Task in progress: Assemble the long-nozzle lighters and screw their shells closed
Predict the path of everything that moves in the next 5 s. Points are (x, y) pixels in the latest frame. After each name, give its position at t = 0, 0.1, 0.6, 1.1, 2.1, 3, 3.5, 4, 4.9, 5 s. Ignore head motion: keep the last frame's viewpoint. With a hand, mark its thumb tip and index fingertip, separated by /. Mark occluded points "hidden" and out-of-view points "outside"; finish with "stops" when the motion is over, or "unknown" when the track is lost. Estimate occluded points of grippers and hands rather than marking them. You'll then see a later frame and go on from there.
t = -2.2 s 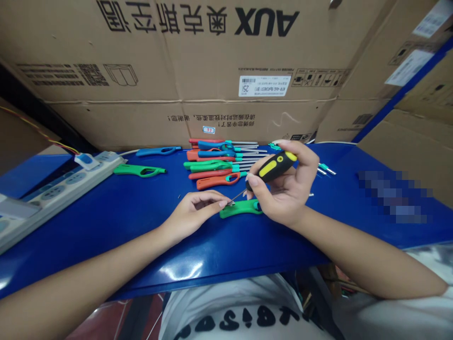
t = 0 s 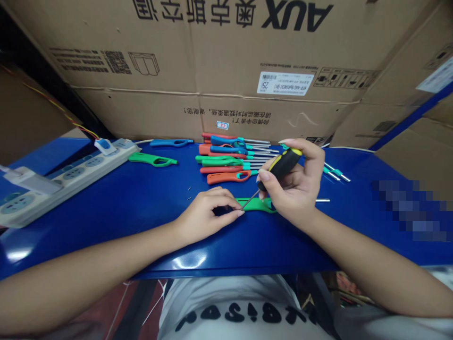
black and yellow screwdriver: (276, 172) (281, 170) (287, 168) (267, 168) (257, 173) (259, 172) (249, 171) (242, 175) (254, 175) (248, 171)
left hand: (243, 213)/(245, 212) (243, 211)/(244, 211) (244, 208)/(243, 208) (243, 215)/(249, 194) (242, 213)/(248, 201) stops
right hand: (260, 174)/(284, 147) (267, 169)/(292, 142) (274, 174)/(311, 134) (257, 179)/(273, 136) (248, 184)/(256, 149) (250, 183)/(257, 149) (243, 184)/(240, 148) (236, 169)/(220, 154) (240, 173)/(233, 158) (245, 171)/(223, 151)

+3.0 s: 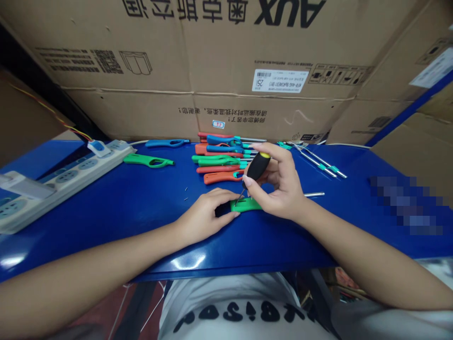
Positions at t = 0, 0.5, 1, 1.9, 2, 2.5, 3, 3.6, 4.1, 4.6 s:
black and yellow screwdriver: (254, 171) (244, 170) (237, 174) (249, 174) (241, 170) (247, 170) (314, 136) (300, 167) stops
green long-nozzle lighter: (255, 204) (253, 205) (259, 205) (261, 203) (259, 204) (261, 204) (256, 175) (234, 135) stops
left hand: (239, 213)/(245, 201) (238, 213)/(246, 202) (239, 212)/(245, 202) (240, 213)/(246, 199) (240, 213)/(246, 200) (242, 212)/(243, 201) (223, 173)/(244, 163) (213, 135)/(217, 131) (205, 127)/(207, 122) (158, 157)/(158, 153)
right hand: (246, 182)/(252, 147) (238, 183)/(234, 146) (230, 169)/(215, 154) (234, 172)/(228, 157) (240, 170)/(217, 151) (222, 180)/(228, 165) (311, 130)/(313, 134) (293, 169)/(297, 167) (293, 165)/(298, 162) (283, 158)/(281, 154)

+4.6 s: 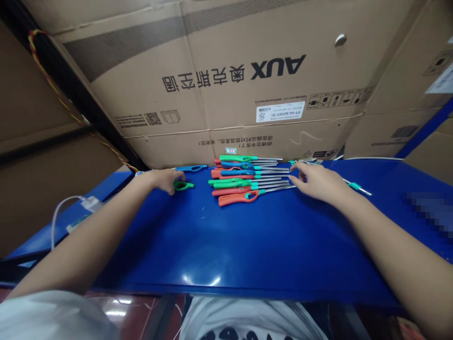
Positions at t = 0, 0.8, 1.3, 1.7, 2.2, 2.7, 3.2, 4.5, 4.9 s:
green lighter shell half: (177, 186) (244, 222) (246, 219) (253, 219) (264, 221) (256, 238) (254, 225) stops
green lighter shell half: (177, 188) (244, 225) (246, 222) (252, 222) (237, 220) (252, 213) (252, 207) stops
metal nozzle tube with teal collar and wires: (322, 179) (322, 179) (322, 179) (322, 179) (322, 179) (322, 179) (327, 174) (273, 200) (285, 212)
left hand: (183, 182)/(183, 178) (246, 230)/(254, 218) (245, 227)/(250, 217) (248, 225)/(253, 212) (247, 224)/(252, 205) (246, 213)/(252, 208) (250, 232)/(250, 225) (244, 215)/(249, 201) (246, 219)/(250, 211)
right hand: (293, 177)/(291, 173) (262, 230)/(260, 221) (259, 230)/(260, 212) (261, 234)/(267, 217) (277, 217)/(300, 232) (271, 218)/(303, 224) (323, 184)/(328, 182) (277, 204)/(282, 206) (284, 216)/(286, 216)

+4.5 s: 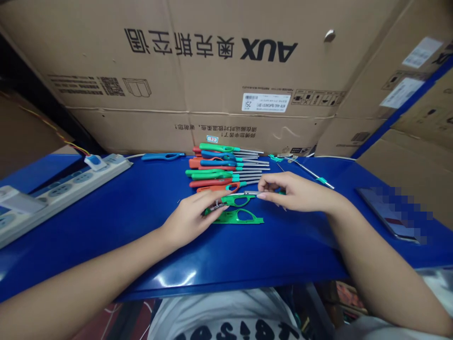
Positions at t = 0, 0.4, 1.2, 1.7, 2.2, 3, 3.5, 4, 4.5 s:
metal nozzle tube with teal collar and wires: (260, 193) (270, 206) (278, 218) (284, 229) (284, 226) (272, 217) (267, 218) hidden hidden
left hand: (224, 209)/(231, 193) (227, 212)/(231, 204) (231, 215)/(237, 214) (235, 216)/(235, 221) (233, 214)/(232, 213) (232, 216)/(236, 214) (231, 216)/(235, 214) (229, 215)/(230, 214) (227, 217)/(228, 219)
right hand: (260, 196)/(264, 198) (265, 208)/(266, 209) (281, 224)/(276, 223) (273, 235)/(271, 224) (269, 227)/(269, 222) (273, 215)/(273, 223) (270, 214)/(272, 222) (248, 224)/(244, 220) (245, 222)/(241, 220)

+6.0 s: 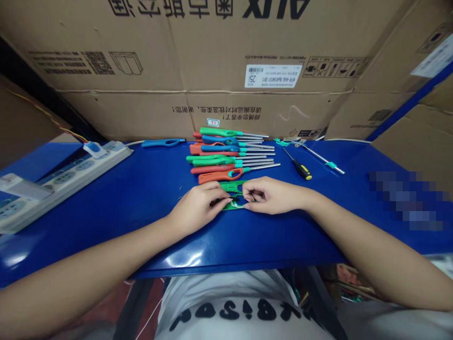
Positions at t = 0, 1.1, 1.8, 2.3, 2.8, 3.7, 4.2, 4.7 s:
left hand: (230, 199)/(230, 201) (228, 212)/(226, 205) (228, 209)/(237, 194) (223, 212)/(241, 201) (222, 210)/(241, 198) (223, 211)/(240, 203) (226, 209)/(239, 205) (228, 209)/(241, 206)

